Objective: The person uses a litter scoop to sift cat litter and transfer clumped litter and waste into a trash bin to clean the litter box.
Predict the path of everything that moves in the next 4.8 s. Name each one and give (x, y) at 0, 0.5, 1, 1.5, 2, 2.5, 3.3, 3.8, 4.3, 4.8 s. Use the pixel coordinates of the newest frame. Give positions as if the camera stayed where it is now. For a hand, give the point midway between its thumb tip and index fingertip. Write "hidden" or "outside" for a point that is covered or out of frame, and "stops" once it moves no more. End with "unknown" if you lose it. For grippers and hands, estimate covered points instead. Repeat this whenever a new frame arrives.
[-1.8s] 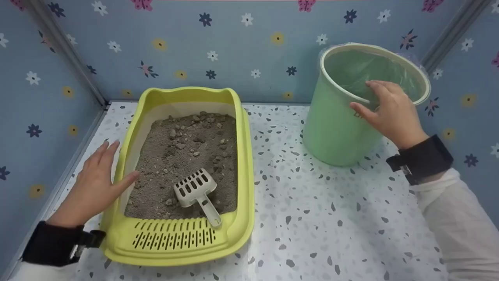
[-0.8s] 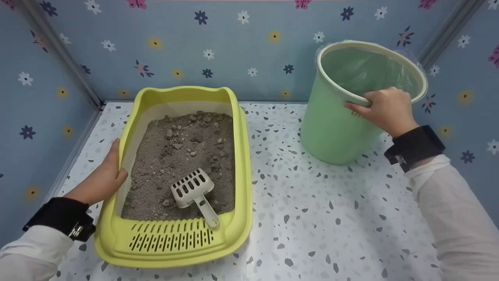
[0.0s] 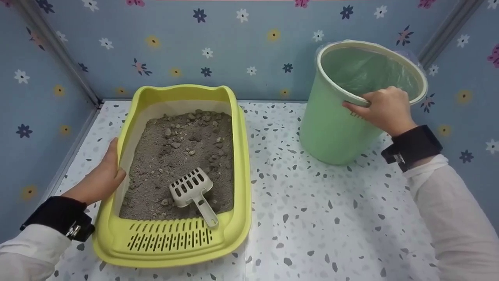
green trash bin with liner: (357, 103) (356, 106) (353, 109) (352, 115) (350, 118) (349, 122) (346, 130) (345, 136) (342, 142) (340, 148)
right hand: (355, 106) (355, 110) (355, 116) (354, 127) (354, 134) (353, 139) (350, 153) (350, 162) (348, 174) (347, 184)

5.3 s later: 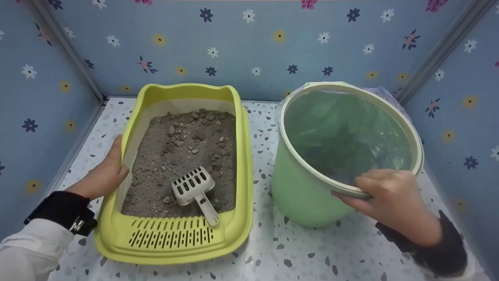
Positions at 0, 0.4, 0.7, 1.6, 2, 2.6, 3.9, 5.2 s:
white slotted litter scoop: (196, 190) (196, 190) (196, 190) (197, 190) (198, 188) (197, 185) (199, 166) (218, 195)
left hand: (117, 146) (117, 146) (124, 141) (203, 196) (202, 206) (211, 208) (198, 168) (93, 173)
right hand: (348, 193) (348, 194) (348, 194) (348, 194) (349, 194) (348, 194) (348, 194) (301, 198)

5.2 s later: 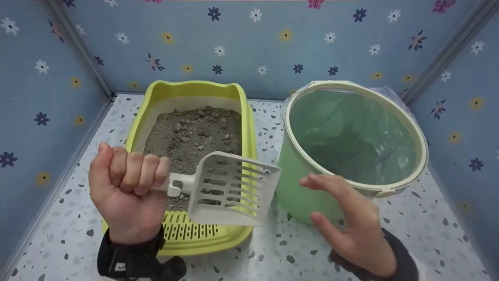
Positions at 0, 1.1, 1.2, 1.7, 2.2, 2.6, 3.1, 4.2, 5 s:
white slotted litter scoop: (224, 189) (264, 203) (265, 203) (276, 200) (282, 198) (278, 200) (278, 208) (240, 172) (171, 125)
left hand: (107, 162) (157, 183) (158, 183) (138, 159) (221, 183) (222, 167) (212, 185) (179, 166) (115, 139)
right hand: (306, 190) (270, 188) (271, 188) (286, 185) (288, 184) (284, 186) (283, 191) (374, 176) (413, 114)

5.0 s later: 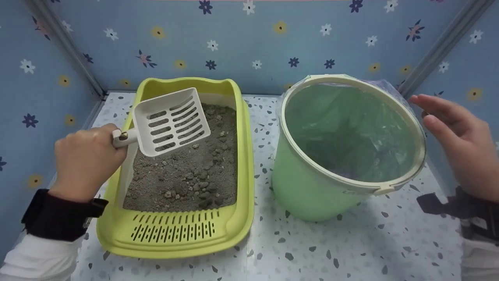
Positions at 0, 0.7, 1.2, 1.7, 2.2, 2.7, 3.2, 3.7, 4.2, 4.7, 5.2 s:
white slotted litter scoop: (162, 125) (127, 121) (122, 130) (133, 147) (143, 164) (154, 177) (176, 174) (194, 177) (208, 180) (207, 182) (211, 172)
scoopful of gray litter clumps: hidden hidden hidden hidden hidden hidden hidden hidden (221, 190) (222, 188) (220, 175)
left hand: (104, 142) (78, 141) (66, 139) (73, 132) (96, 140) (121, 151) (141, 153) (163, 158) (185, 167) (177, 165) (173, 160)
right hand: (412, 107) (399, 104) (395, 107) stops

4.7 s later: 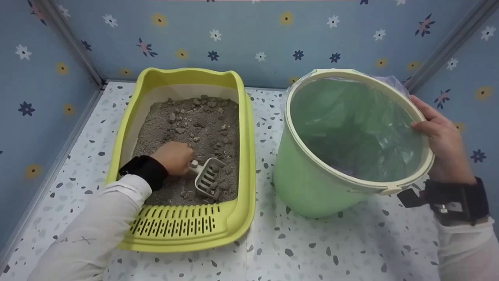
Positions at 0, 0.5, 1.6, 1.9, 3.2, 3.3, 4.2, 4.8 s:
white slotted litter scoop: (207, 176) (212, 166) (200, 123) (205, 125) (192, 133) (193, 133) (192, 139) (196, 131)
scoopful of gray litter clumps: (223, 182) (221, 169) (206, 121) (207, 125) (196, 136) (197, 136) stops
left hand: (178, 158) (173, 153) (170, 135) (170, 137) (145, 133) (145, 135) (151, 148) (146, 126)

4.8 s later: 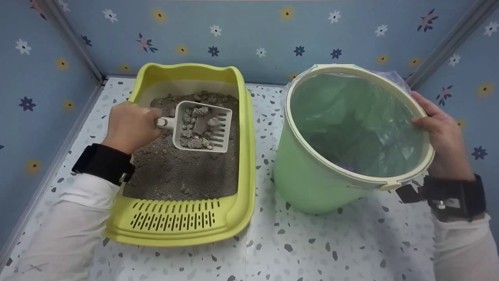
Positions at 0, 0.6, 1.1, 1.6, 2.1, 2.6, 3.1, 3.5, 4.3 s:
white slotted litter scoop: (196, 126) (194, 129) (191, 128) (187, 132) (189, 129) (191, 127) (192, 130) (198, 123) (264, 93)
scoopful of gray litter clumps: (199, 128) (200, 134) (197, 131) (195, 127) (194, 129) (196, 129) (198, 133) (203, 123) (269, 96)
left hand: (146, 121) (143, 126) (148, 135) (149, 146) (149, 138) (143, 125) (143, 130) (151, 132) (198, 94)

